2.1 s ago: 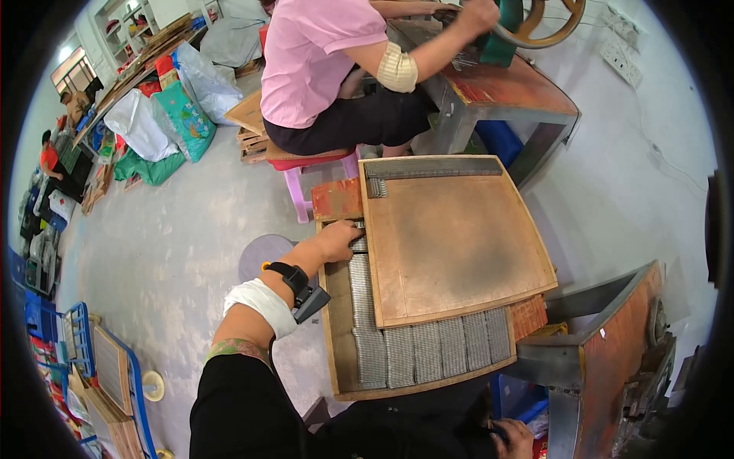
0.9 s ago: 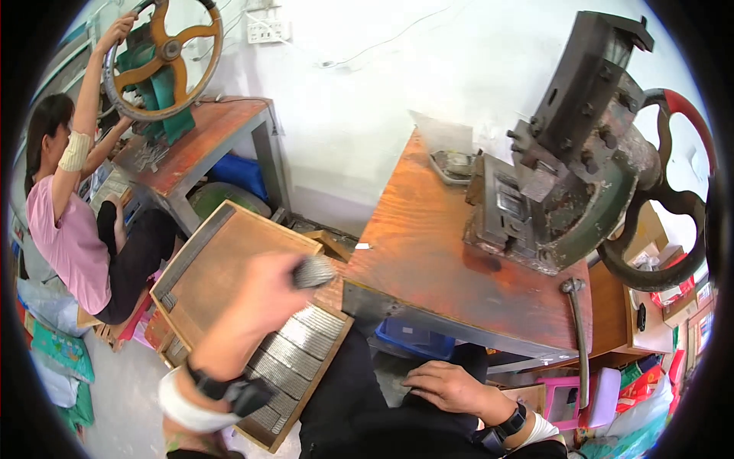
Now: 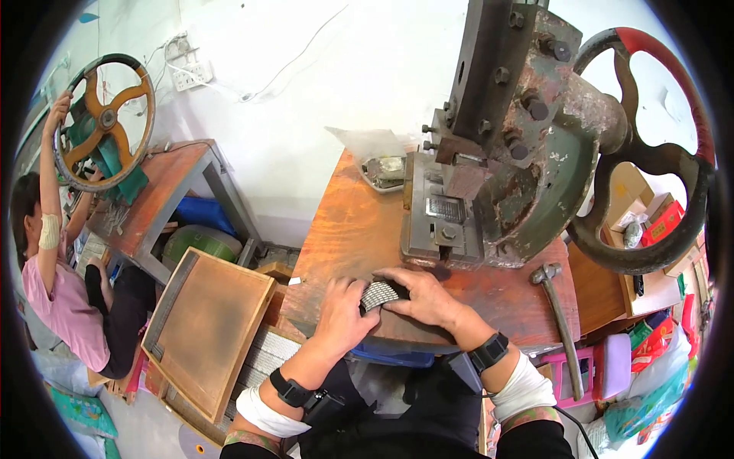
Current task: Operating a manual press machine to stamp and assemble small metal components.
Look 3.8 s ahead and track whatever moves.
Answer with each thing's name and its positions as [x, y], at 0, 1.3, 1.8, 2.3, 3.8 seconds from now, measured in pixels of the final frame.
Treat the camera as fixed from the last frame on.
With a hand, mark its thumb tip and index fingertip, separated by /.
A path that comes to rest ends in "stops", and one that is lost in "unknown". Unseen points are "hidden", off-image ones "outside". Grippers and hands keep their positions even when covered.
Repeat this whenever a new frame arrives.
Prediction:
stack of small ridged metal strips: [380, 295] [448, 214] stops
left hand: [375, 309]/[366, 284] [426, 215]/[430, 201] [429, 217]/[433, 203] [430, 237]/[434, 205] [429, 269]/[424, 206]
right hand: [388, 307]/[380, 273] [455, 231]/[467, 211] [448, 227]/[468, 199] [456, 227]/[469, 205] unknown

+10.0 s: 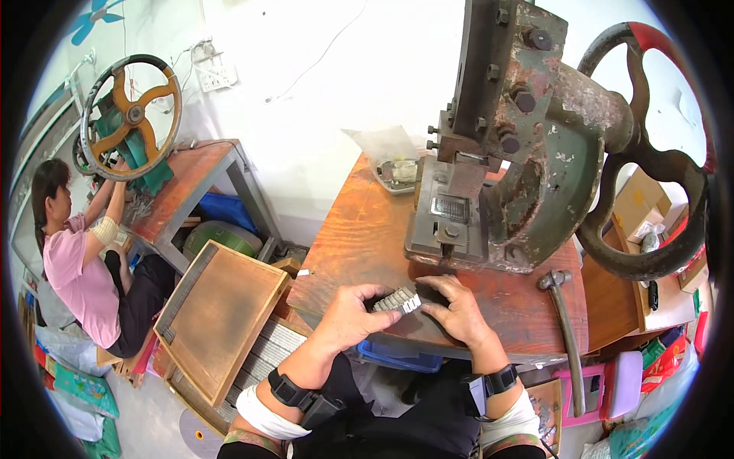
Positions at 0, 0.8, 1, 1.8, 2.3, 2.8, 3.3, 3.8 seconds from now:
stack of small ridged metal strips: [397, 302] [422, 298] [400, 294] [195, 330] [194, 332] [190, 332] [178, 327] [172, 333]
left hand: [397, 313]/[396, 298] [405, 313]/[396, 293] [400, 307]/[390, 290] [205, 334]/[198, 338] [202, 342]/[200, 340] [180, 342]/[181, 329] [176, 342]/[175, 334] [171, 343]/[170, 333]
right hand: [425, 309]/[422, 280] [431, 315]/[432, 273] [427, 314]/[425, 276] [259, 359]/[251, 353] [202, 334]/[205, 324] [201, 337]/[201, 321] [185, 332]/[189, 318] [184, 340]/[181, 323]

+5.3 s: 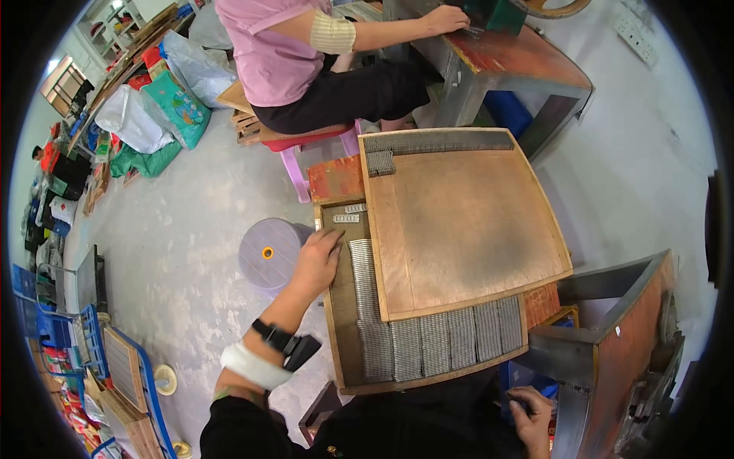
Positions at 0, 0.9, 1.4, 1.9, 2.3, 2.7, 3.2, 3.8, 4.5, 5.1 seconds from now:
stack of small ridged metal strips: [360, 248] [360, 248] [360, 248] [363, 245] [366, 244] [363, 238] [346, 231] [612, 392] [602, 392] [660, 386]
left hand: [336, 242]/[340, 232] [355, 222]/[353, 218] [353, 228]/[353, 223] [362, 253]/[369, 232] [358, 256]/[364, 236] [358, 252]/[363, 230] [339, 244]/[338, 226] [600, 397]/[612, 380] [593, 398]/[608, 377] [657, 390]/[660, 374]
right hand: [509, 405]/[511, 396] [496, 411]/[497, 401] [492, 410]/[493, 400] [493, 407]/[494, 396] [492, 409]/[495, 397] [491, 411]/[493, 399] [490, 420]/[495, 406] [594, 432]/[612, 421] [595, 414]/[622, 394] [572, 450]/[588, 440]

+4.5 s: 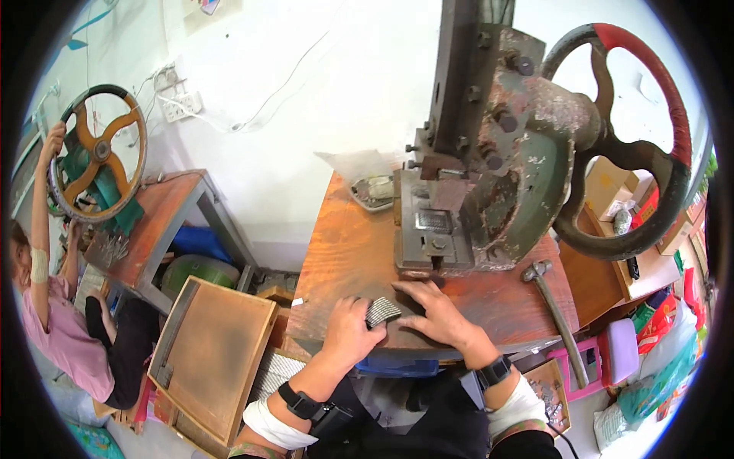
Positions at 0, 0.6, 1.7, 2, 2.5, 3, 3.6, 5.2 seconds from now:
stack of small ridged metal strips: [382, 311] [430, 220] [436, 222] [439, 222] [438, 222] [437, 223] [445, 217] [445, 217]
left hand: [381, 324]/[369, 302] [431, 227]/[412, 221] [418, 232]/[422, 213] [437, 275]/[424, 215] [436, 285]/[417, 215] [432, 285]/[415, 214] [428, 284]/[413, 213] [441, 278]/[415, 207]
right hand: [402, 324]/[398, 286] [445, 348]/[442, 329] [438, 236]/[457, 221] [434, 235]/[457, 211] [434, 234]/[452, 205] [435, 237]/[449, 211] unknown

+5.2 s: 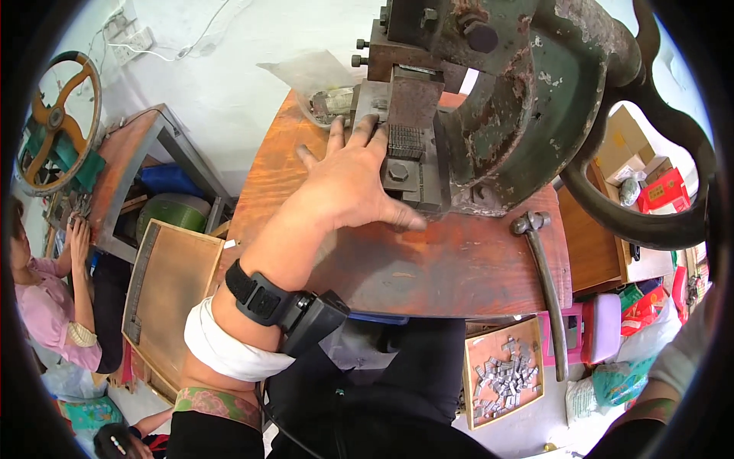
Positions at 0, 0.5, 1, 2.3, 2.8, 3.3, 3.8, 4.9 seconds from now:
stack of small ridged metal strips: [405, 140] [400, 140] [297, 210] [346, 250] [158, 289] [158, 317] [154, 317] [145, 318]
left hand: [405, 223]/[377, 127] [413, 154]/[384, 140] [309, 231]/[293, 208] [353, 263]/[338, 238] [182, 283]/[176, 277] [170, 314]/[166, 323] [157, 325]/[160, 315] [145, 328]/[147, 321]

